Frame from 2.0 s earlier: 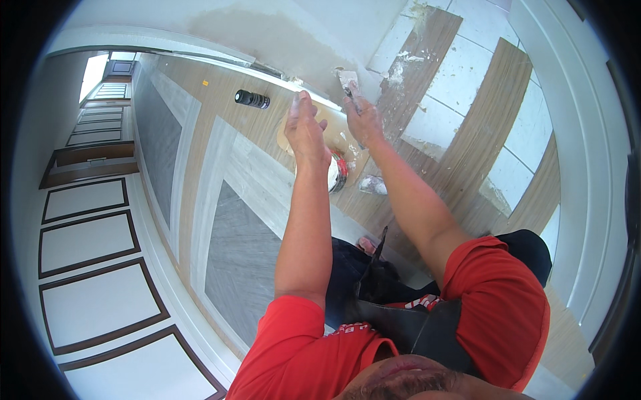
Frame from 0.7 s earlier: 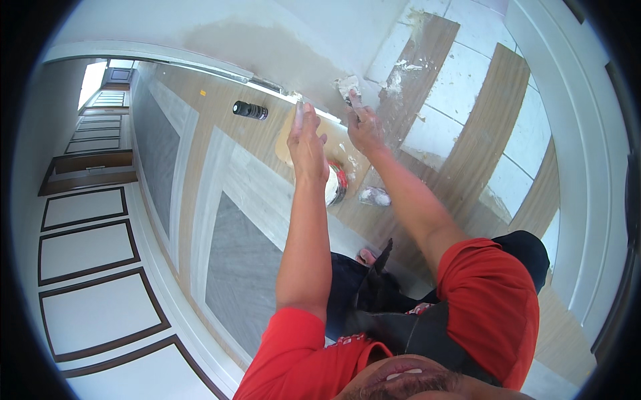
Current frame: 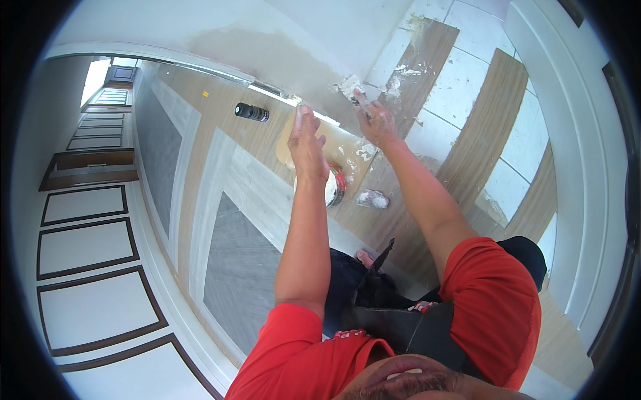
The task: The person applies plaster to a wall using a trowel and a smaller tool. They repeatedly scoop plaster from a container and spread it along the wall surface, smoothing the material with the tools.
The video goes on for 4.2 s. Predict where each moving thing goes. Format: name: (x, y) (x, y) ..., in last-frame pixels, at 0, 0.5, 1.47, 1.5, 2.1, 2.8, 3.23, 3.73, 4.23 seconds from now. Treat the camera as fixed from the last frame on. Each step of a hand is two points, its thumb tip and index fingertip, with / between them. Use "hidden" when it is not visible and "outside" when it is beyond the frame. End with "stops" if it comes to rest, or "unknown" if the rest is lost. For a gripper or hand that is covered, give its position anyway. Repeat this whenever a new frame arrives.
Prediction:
metal putty knife with dark handle: (354, 93) (374, 97) (357, 91) (354, 90) (371, 88) (370, 85) (372, 85) (339, 77) (365, 84)
right hand: (356, 110)/(355, 90) (373, 107)/(380, 89) (361, 101)/(368, 79) (354, 101)/(361, 78) (367, 98)/(375, 75) (366, 94)/(373, 71) (366, 94)/(372, 71) (342, 89)/(348, 66) (362, 95)/(369, 72)

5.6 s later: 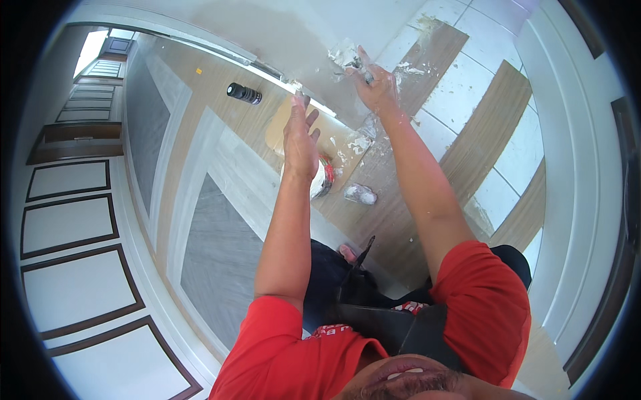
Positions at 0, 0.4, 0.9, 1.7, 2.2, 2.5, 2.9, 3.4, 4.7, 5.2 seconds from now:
metal putty knife with dark handle: (352, 61) (350, 67) (359, 71) (349, 56) (377, 74) (352, 55) (367, 79) (355, 68) (353, 39) (421, 131)
right hand: (349, 73)/(359, 50) (355, 74)/(365, 51) (361, 82)/(370, 61) (350, 66)/(362, 42) (373, 85)/(384, 65) (352, 67)/(363, 45) (364, 89)/(374, 67) (353, 78)/(365, 56) (352, 51)/(366, 30) (447, 113)/(435, 114)

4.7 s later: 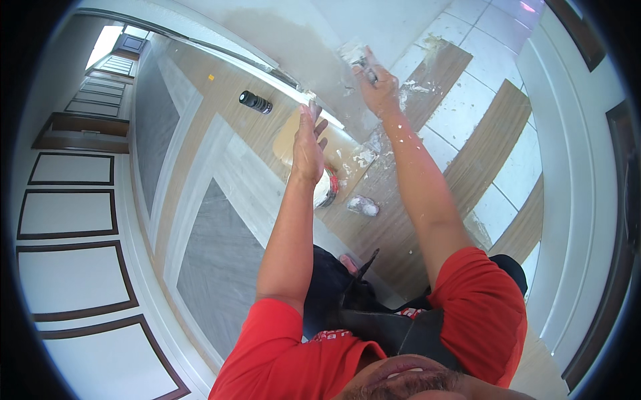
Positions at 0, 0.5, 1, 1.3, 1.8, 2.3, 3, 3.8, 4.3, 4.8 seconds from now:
metal putty knife with dark handle: (359, 58) (420, 149) (376, 128) (369, 118) (362, 120) (369, 121) (358, 125) (387, 145) (400, 137) (405, 146)
left hand: (297, 107)/(310, 105) (289, 98)/(312, 102) (272, 99)/(299, 102) (273, 96)/(300, 96) (267, 98)/(295, 95) unknown
right hand: (358, 70)/(372, 50) (445, 130)/(434, 132) (381, 139)/(384, 126) (375, 130)/(378, 114) (370, 135)/(372, 119) (370, 131)/(377, 120) (360, 135)/(367, 124) (393, 149)/(400, 150) (408, 147)/(408, 143) (409, 149)/(416, 144)

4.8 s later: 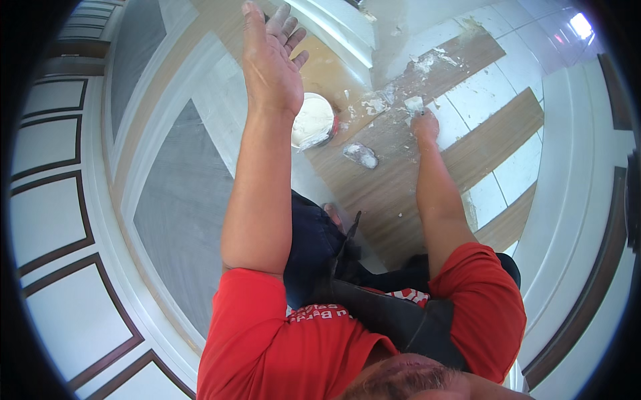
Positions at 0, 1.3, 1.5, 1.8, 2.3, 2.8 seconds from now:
flat plaster-covered scraper: (314, 139) (314, 139) (316, 134) (310, 124) (398, 86) (401, 32)
left hand: (242, 9)/(284, 16) (239, 22)/(267, 28) (243, 18)/(270, 26) unknown
right hand: (415, 111)/(422, 109) (318, 120)/(321, 112) (311, 145)/(311, 141) (313, 133)/(309, 130) (402, 85)/(395, 71) (408, 36)/(414, 29)

